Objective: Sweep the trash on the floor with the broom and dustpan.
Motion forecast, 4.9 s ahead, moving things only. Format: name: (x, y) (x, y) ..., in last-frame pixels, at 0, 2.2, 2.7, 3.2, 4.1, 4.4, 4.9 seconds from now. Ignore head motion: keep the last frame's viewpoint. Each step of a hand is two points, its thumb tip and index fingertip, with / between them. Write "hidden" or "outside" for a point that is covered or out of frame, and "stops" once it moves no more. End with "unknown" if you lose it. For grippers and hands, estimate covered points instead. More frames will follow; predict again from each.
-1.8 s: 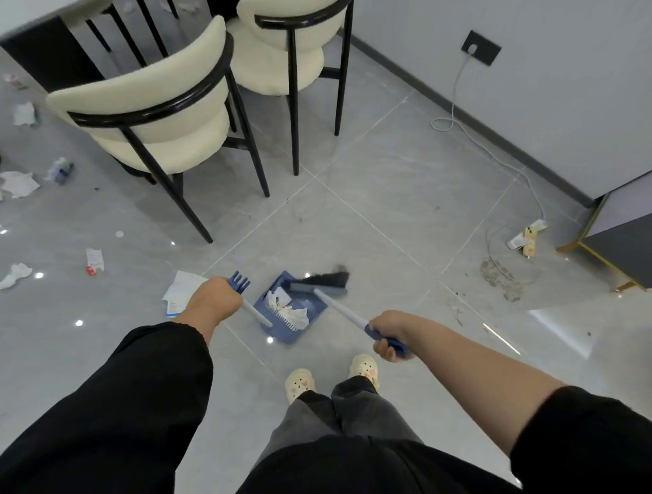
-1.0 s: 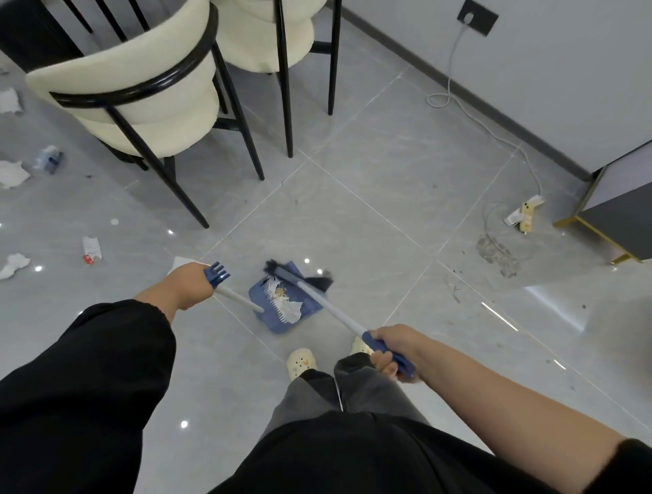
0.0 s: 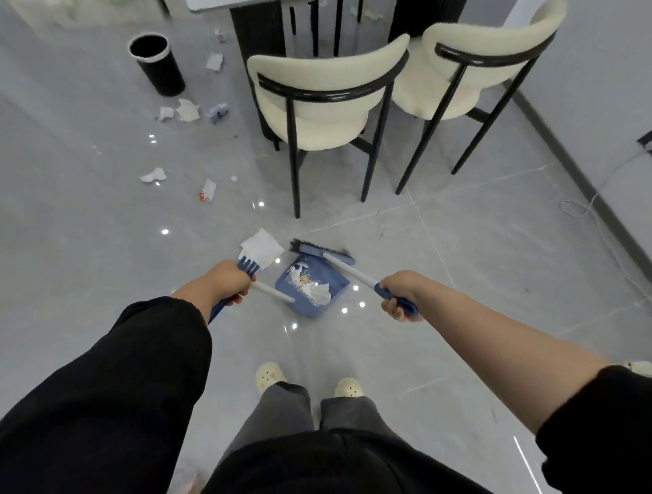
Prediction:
blue broom with white pole: (348, 269) hidden outside outside outside outside outside
blue long-handled dustpan: (310, 286) outside outside outside outside outside outside
clump of paper scraps and wrappers: (309, 285) outside outside outside outside outside outside
left hand: (241, 286)/(253, 282) outside outside outside outside outside outside

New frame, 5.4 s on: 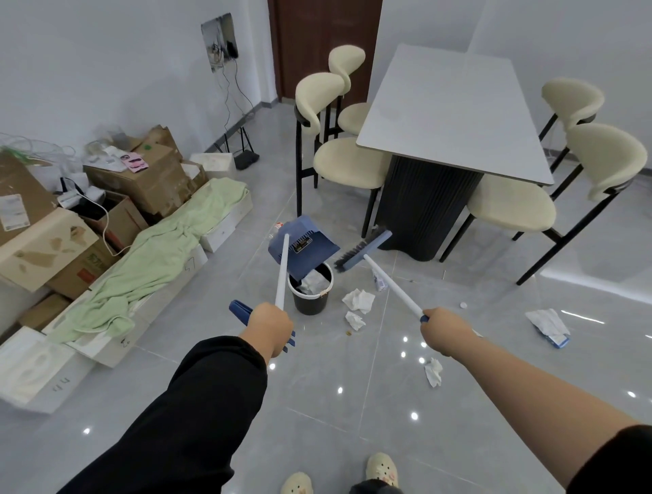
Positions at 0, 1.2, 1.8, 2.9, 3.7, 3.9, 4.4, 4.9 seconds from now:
blue broom with white pole: (387, 279) (369, 303) (369, 299) (321, 300) (359, 288) (372, 307) (410, 321) (427, 338)
blue long-handled dustpan: (303, 247) (297, 249) (258, 238) (270, 337) (311, 323) (327, 322) (353, 339) (373, 354)
large crumpled white tissue: (359, 300) (359, 300) (359, 300) (359, 300) (359, 300) (369, 280) (412, 305) (416, 315)
small crumpled white tissue: (354, 321) (354, 321) (354, 321) (354, 321) (354, 321) (357, 319) (409, 326) (412, 339)
left hand: (276, 337)/(278, 324) (253, 361)/(259, 348) (259, 308)/(262, 297) (250, 330)/(252, 335) (295, 308)/(297, 311) (313, 308)/(311, 313) (328, 320)/(331, 321) (346, 327)/(348, 331)
right hand: (432, 324)/(425, 326) (405, 341)/(400, 349) (408, 342)/(401, 349) (357, 329)/(356, 334) (396, 311)/(390, 316) (410, 325)/(406, 323) (462, 346)/(453, 345) (477, 367)/(466, 353)

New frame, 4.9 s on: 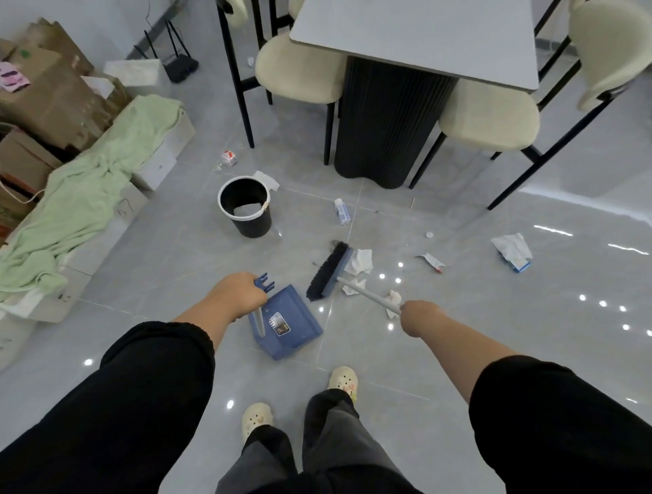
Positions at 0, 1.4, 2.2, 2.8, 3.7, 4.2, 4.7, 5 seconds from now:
blue broom with white pole: (363, 291) (487, 170) (503, 183) (499, 210) (500, 248) (492, 257) (484, 277) (461, 307)
blue long-handled dustpan: (285, 323) (470, 187) (493, 168) (468, 191) (451, 216) (404, 263) (415, 287) (428, 290)
large crumpled white tissue: (360, 262) (412, 278) (412, 278) (412, 278) (412, 278) (412, 278) (409, 280) (381, 301)
small crumpled white tissue: (352, 288) (396, 286) (396, 286) (396, 286) (396, 286) (396, 286) (395, 288) hidden
twisted white tissue: (393, 304) (393, 304) (393, 304) (393, 304) (393, 304) (393, 304) (393, 305) (376, 315)
white wrapper with red tip: (433, 263) (433, 263) (433, 263) (433, 263) (467, 255) (471, 253) (462, 273) (456, 286)
left hand: (254, 295)/(254, 301) (434, 177)/(427, 178) (437, 134)/(429, 134) (433, 162)/(429, 163) (406, 186)/(407, 189) (365, 232)/(359, 234) (378, 256)/(377, 263) (392, 263)/(395, 268)
right hand: (412, 322)/(405, 304) (519, 193)/(515, 198) (546, 209)/(537, 218) (542, 232)/(540, 239) (536, 287)/(534, 290) (525, 300)/(527, 308) (517, 314)/(511, 324) (506, 349)/(489, 349)

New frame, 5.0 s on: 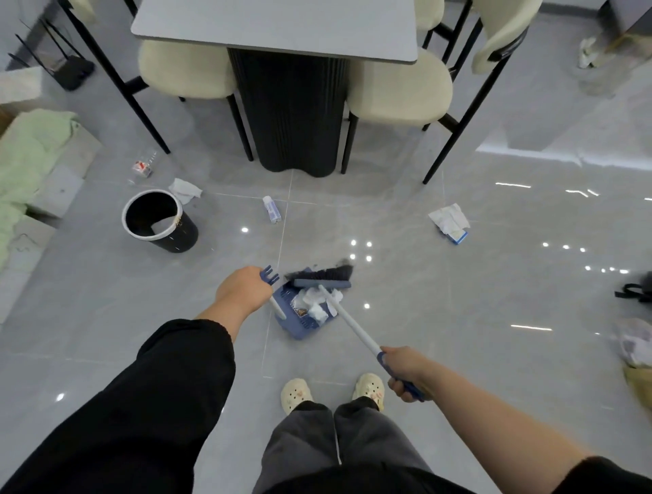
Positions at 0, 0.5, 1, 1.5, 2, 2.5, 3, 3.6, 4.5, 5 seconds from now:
blue broom with white pole: (345, 316) (375, 291) (358, 330) (363, 345) (367, 331) (350, 320) (322, 279) (122, 222) (75, 246) (72, 252)
blue long-handled dustpan: (303, 307) (315, 323) (316, 337) (314, 342) (309, 346) (310, 351) (274, 323) outside outside outside
large crumpled white tissue: (318, 298) (315, 312) (316, 320) (309, 326) (304, 328) (302, 326) (283, 287) (170, 202) (137, 206) (146, 216)
white wrapper with red tip: (341, 293) (333, 318) (330, 327) (326, 337) (322, 347) (297, 332) (267, 314) (3, 226) hidden hidden
small white bottle cap: hidden hidden hidden (299, 332) (291, 338) (291, 344) hidden hidden hidden hidden
left hand: (260, 283)/(263, 289) (255, 313)/(255, 312) (258, 329)/(260, 332) (247, 341)/(250, 342) (239, 356)/(242, 355) (250, 356)/(258, 351) (183, 322)/(198, 322) outside outside outside
right hand: (386, 357)/(377, 356) (427, 328)/(414, 324) (438, 351)/(428, 356) (413, 377)/(407, 380) (414, 362)/(409, 368) (401, 350)/(389, 348) (357, 310)/(357, 315) (152, 261)/(165, 262) (120, 285)/(119, 286) (125, 293)/(121, 293)

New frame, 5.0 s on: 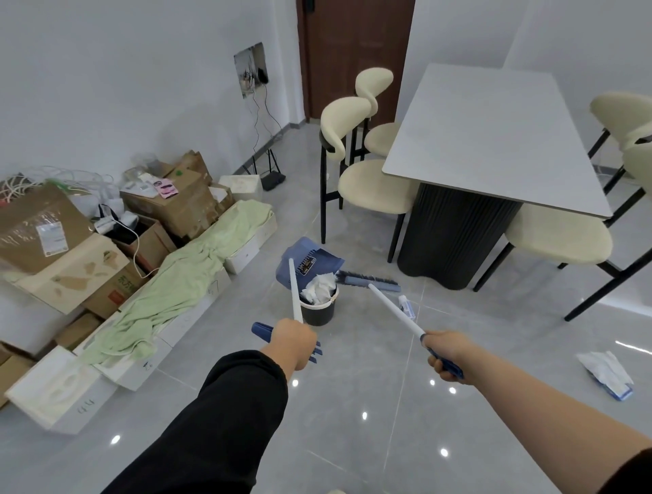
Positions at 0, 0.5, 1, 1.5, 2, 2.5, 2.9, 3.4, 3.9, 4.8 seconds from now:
blue broom with white pole: (390, 305) (387, 306) (390, 316) (424, 300) (540, 333) outside outside (640, 335) (619, 320) (620, 366)
blue long-handled dustpan: (308, 265) (311, 251) (312, 265) (369, 242) (484, 283) (602, 308) (606, 318) (575, 332) (546, 337) (555, 351)
blue packet with white tissue: (607, 374) (607, 374) (607, 374) (607, 374) (607, 374) (607, 374) outside (644, 320) (584, 318) (561, 349)
left hand: (300, 350)/(301, 338) (276, 363)/(281, 350) (277, 365)/(286, 349) (341, 306)/(345, 296) (460, 294)/(460, 298) (579, 309)/(579, 317) (588, 315)/(575, 314) (543, 316)/(549, 317) (513, 310)/(502, 307) (517, 328)/(526, 332)
right hand: (427, 346)/(418, 345) (432, 347)/(422, 351) (434, 360)/(425, 364) (462, 348)/(454, 348) (580, 387)/(572, 383) outside outside outside outside outside

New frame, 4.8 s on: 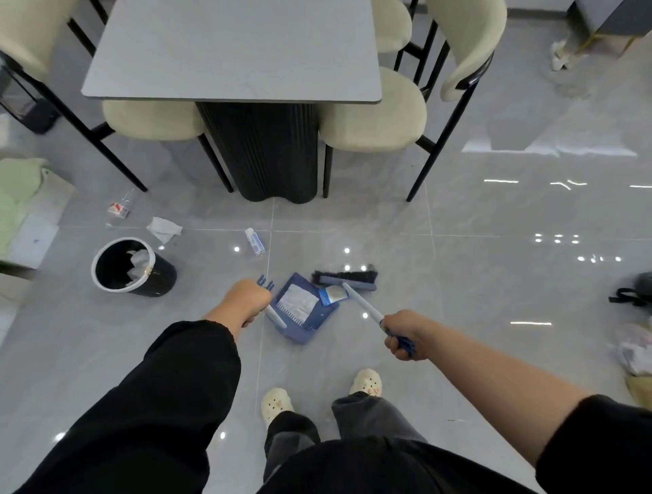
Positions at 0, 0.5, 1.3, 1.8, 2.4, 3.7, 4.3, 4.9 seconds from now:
blue broom with white pole: (362, 301) (333, 282) (285, 237) (244, 265) (253, 267) (233, 296) (222, 319) (222, 333)
blue long-handled dustpan: (300, 308) (295, 318) (241, 317) (207, 304) (212, 318) (201, 350) (187, 359) (182, 382)
blue packet with white tissue: (309, 301) (294, 318) (240, 319) (203, 303) (206, 321) (196, 357) (181, 367) (175, 388)
small white and blue bottle: (255, 241) (255, 241) (230, 246) (205, 261) (199, 307) (180, 343) (164, 353) (158, 375)
left hand: (261, 294)/(262, 301) (246, 310)/(246, 318) (190, 331)/(191, 330) (156, 312)/(161, 317) (138, 339)/(153, 338) (121, 376)/(122, 379) (132, 368)/(137, 369) (122, 396)/(133, 389)
right hand: (386, 331)/(383, 335) (385, 306)/(378, 305) (328, 255)/(324, 258) (286, 282)/(281, 283) (294, 281)/(290, 283) (279, 319)/(270, 322) (265, 345)/(267, 350) (266, 361)/(267, 361)

